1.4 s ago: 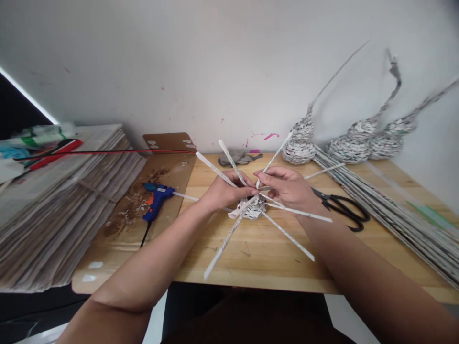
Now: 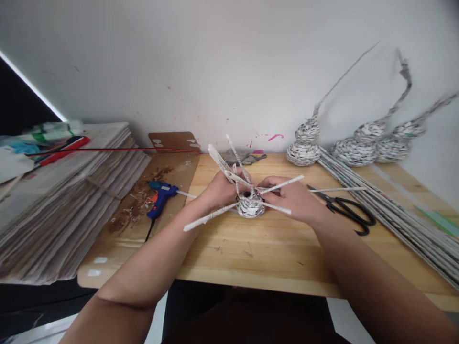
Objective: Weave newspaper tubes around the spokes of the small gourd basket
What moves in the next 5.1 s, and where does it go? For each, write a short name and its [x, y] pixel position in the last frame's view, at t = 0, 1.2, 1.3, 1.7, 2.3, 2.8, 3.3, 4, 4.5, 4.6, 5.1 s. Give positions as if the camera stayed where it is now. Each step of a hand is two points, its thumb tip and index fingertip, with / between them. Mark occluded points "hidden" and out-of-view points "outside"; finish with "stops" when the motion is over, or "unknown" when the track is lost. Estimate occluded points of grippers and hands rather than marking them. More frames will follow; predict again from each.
left hand: [253, 187]/[250, 185] [256, 187]/[251, 187] [256, 186]/[252, 185] [258, 187]/[254, 183] [261, 195]/[262, 194] [252, 187]/[255, 186] [255, 182]/[254, 181] [252, 175]/[246, 177] [245, 190]/[252, 172] [247, 185]/[250, 177] [251, 186]/[250, 183]
right hand: [261, 192]/[257, 193] [258, 184]/[259, 186] [260, 182]/[260, 184] [259, 180]/[263, 183] [265, 169]/[265, 180] [254, 193]/[248, 181] [255, 182]/[248, 179] [256, 183]/[251, 185] [262, 180]/[258, 182] [259, 182]/[256, 184] [258, 185]/[253, 182]

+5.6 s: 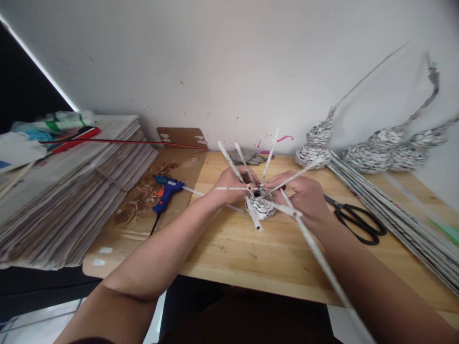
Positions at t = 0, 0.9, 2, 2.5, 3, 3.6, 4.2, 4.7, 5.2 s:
small woven newspaper gourd basket with spokes: [260, 204] [263, 206] [261, 203] [261, 204] [269, 201] [263, 205] [266, 207] [265, 200] [268, 202]
left hand: [260, 189]/[257, 184] [261, 193]/[261, 186] [265, 181]/[258, 175] [256, 178]/[253, 180] [260, 186]/[264, 173] [264, 187]/[260, 184] [265, 189]/[259, 185] [263, 184]/[260, 177] [265, 186]/[262, 185]
right hand: [271, 190]/[265, 190] [267, 188]/[269, 191] [266, 181]/[267, 184] [263, 185]/[264, 188] [269, 181]/[269, 181] [265, 187]/[264, 188] [264, 188]/[267, 190] [270, 181]/[269, 183] [267, 181]/[267, 184]

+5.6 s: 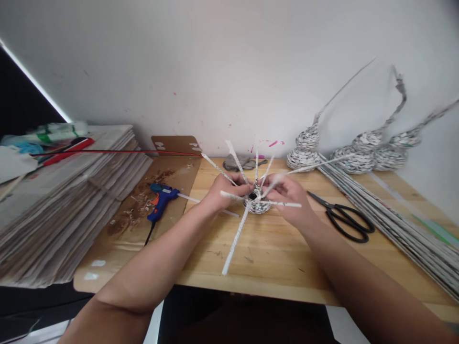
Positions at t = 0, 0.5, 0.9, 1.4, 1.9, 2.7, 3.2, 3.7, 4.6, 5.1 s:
small woven newspaper gourd basket with spokes: [257, 201] [259, 203] [261, 203] [260, 202] [259, 203] [256, 203] [257, 204] [256, 203] [253, 204] [256, 210]
right hand: [260, 187]/[262, 186] [260, 187]/[263, 186] [262, 185]/[266, 184] [259, 187]/[262, 184] [260, 193]/[261, 187] [267, 191]/[264, 190] [255, 189]/[260, 186] [258, 190]/[263, 196] [262, 189]/[259, 183] [259, 197]/[254, 191]

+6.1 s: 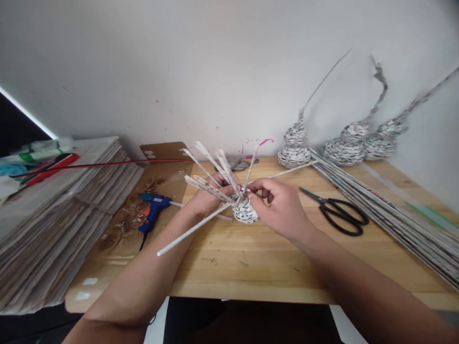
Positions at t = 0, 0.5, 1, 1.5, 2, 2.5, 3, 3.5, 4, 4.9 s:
small woven newspaper gourd basket with spokes: [245, 207] [245, 207] [235, 201] [235, 206] [236, 207] [234, 207] [233, 207] [230, 201] stops
single rolled newspaper tube: hidden hidden hidden hidden hidden [417, 200] [371, 234] [325, 203] [327, 199] [326, 198]
left hand: [245, 189]/[237, 186] [244, 191]/[241, 189] [229, 183]/[228, 183] [233, 187]/[231, 187] [234, 189]/[232, 185] [232, 187]/[230, 186] [231, 187]/[229, 187] [228, 181]/[225, 181] stops
right hand: [253, 194]/[248, 191] [252, 193]/[247, 192] [280, 174]/[280, 178] [339, 167]/[340, 170] [328, 165]/[332, 166] [340, 161]/[339, 168] [310, 193]/[304, 193] [261, 185]/[254, 180] [268, 185]/[259, 180] [267, 187]/[260, 182]

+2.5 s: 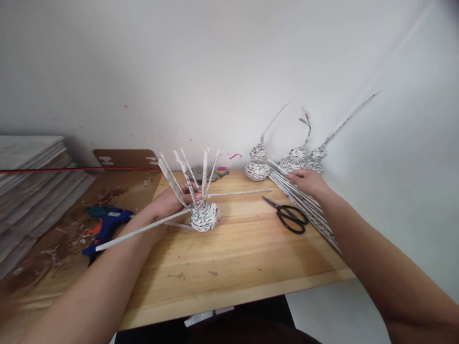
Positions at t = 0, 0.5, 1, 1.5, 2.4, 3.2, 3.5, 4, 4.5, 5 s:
small woven newspaper gourd basket with spokes: [205, 216] [204, 216] [201, 210] [199, 211] [198, 209] [201, 212] [196, 206] [215, 214] [218, 217] [217, 223]
single rolled newspaper tube: [331, 204] [304, 230] [272, 207] [273, 204] [272, 203] [273, 205] [278, 206] [278, 212] stops
left hand: [204, 197]/[201, 196] [203, 196]/[201, 197] [200, 191]/[197, 191] [199, 190]/[197, 188] [200, 189]/[198, 188] [204, 193]/[200, 192] [196, 187]/[193, 188] [218, 199]/[211, 197] [220, 200]/[214, 200] [218, 204]/[216, 205]
right hand: [288, 175]/[288, 181] [268, 200]/[264, 201] [230, 194]/[224, 190] [236, 195]/[228, 190] [235, 196]/[229, 192] [234, 198]/[229, 197] [237, 200]/[236, 204] [222, 202]/[220, 202] stops

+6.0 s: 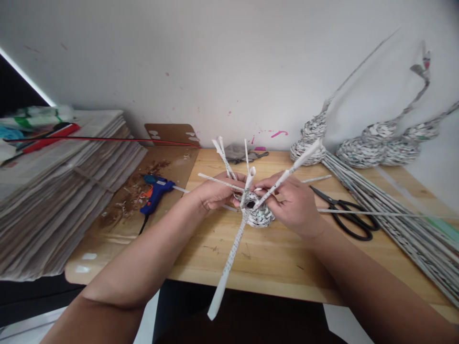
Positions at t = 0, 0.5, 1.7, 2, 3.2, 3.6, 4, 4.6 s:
small woven newspaper gourd basket with spokes: [258, 210] [258, 209] [257, 203] [257, 204] [260, 204] [259, 205] [257, 205] [260, 201]
right hand: [263, 191]/[254, 189] [265, 190]/[258, 188] [260, 189]/[261, 190] [262, 188]/[260, 183] [261, 189]/[261, 192] [262, 190]/[261, 192] [259, 188]/[260, 191] [264, 188]/[264, 192]

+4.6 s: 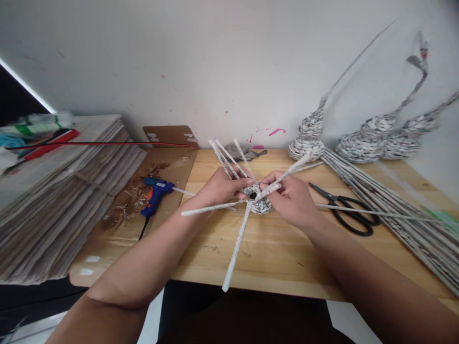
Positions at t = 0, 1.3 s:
small woven newspaper gourd basket with spokes: [258, 200] [227, 196]
left hand: [257, 183]/[251, 184] [215, 179]/[210, 183]

